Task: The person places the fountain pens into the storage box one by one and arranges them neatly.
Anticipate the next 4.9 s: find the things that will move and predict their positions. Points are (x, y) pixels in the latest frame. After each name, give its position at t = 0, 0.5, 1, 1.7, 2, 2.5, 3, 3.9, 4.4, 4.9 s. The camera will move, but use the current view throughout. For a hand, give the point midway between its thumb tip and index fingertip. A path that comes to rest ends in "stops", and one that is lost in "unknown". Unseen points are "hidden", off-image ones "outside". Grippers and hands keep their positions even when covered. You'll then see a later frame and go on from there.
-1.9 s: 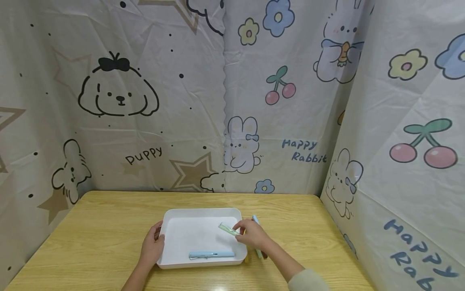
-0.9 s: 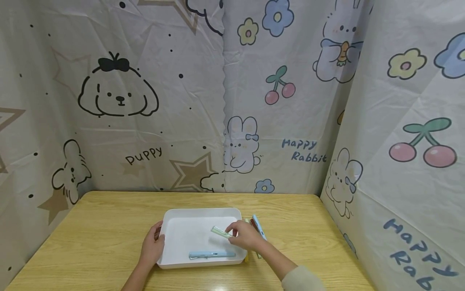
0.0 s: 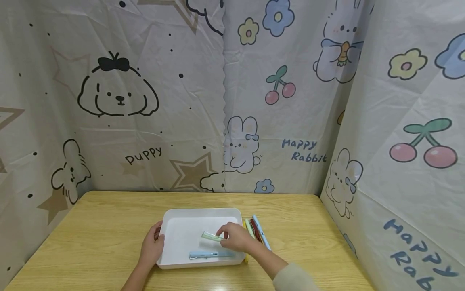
light green fountain pen: (221, 240) (218, 244) stops
right hand: (219, 237) (217, 241) (215, 243) (213, 246) (212, 245) (213, 246) (213, 244) (216, 233) (221, 224) (230, 220)

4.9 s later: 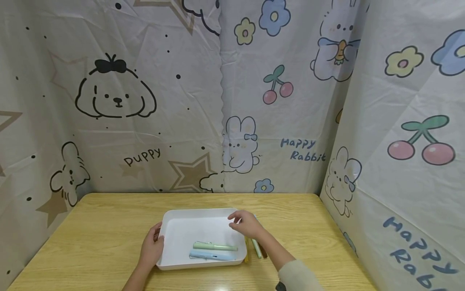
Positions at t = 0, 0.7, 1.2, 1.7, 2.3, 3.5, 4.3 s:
right hand: (229, 220) (241, 218) (252, 221) (257, 223) (258, 223) stops

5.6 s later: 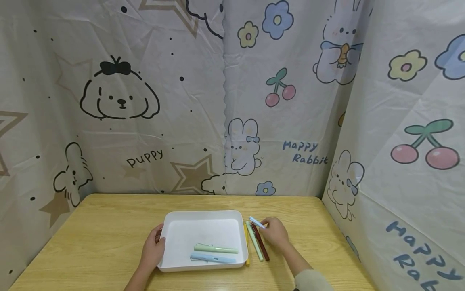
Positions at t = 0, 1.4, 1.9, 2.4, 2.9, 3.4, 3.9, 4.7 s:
light blue fountain pen: (266, 230) (254, 228) (250, 228) (247, 229) (245, 229) (240, 230) (235, 230) (228, 232)
right hand: (259, 225) (247, 225) (243, 225) (240, 226) (237, 227) (233, 228) (228, 228) (221, 230)

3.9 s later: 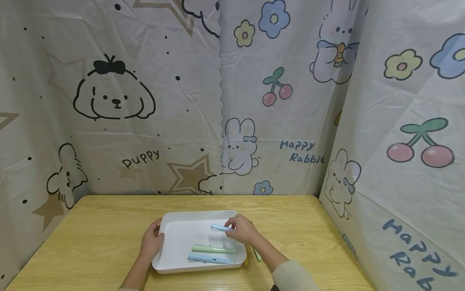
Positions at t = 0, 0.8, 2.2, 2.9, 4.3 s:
light blue fountain pen: (232, 230) (226, 232) (218, 236) (216, 238) (216, 241)
right hand: (226, 229) (219, 231) (211, 234) (212, 236) (211, 238)

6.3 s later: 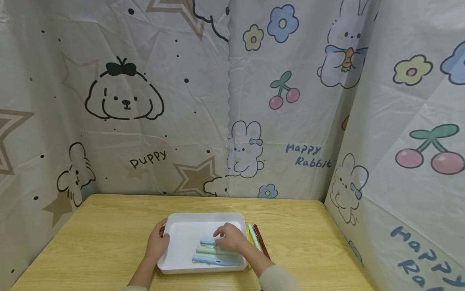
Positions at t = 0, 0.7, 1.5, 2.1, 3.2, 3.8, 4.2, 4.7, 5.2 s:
right hand: (215, 237) (219, 227) (229, 221) (240, 219) (255, 225) (258, 231) (258, 232) stops

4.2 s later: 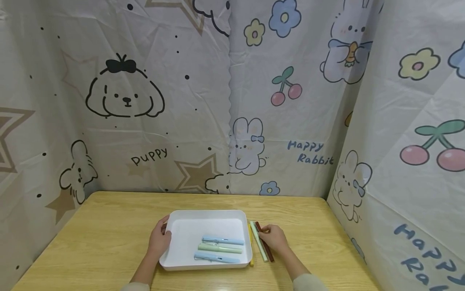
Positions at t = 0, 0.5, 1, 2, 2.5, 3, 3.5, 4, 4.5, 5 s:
dark red fountain pen: (265, 242) (268, 240) (269, 239) (272, 235) (270, 232) (269, 229) (267, 227) (265, 227) (262, 227) (258, 226)
right hand: (259, 230) (260, 230) (262, 232) (264, 228) (263, 225) (262, 223) (260, 222) (257, 221) (254, 220) (251, 220)

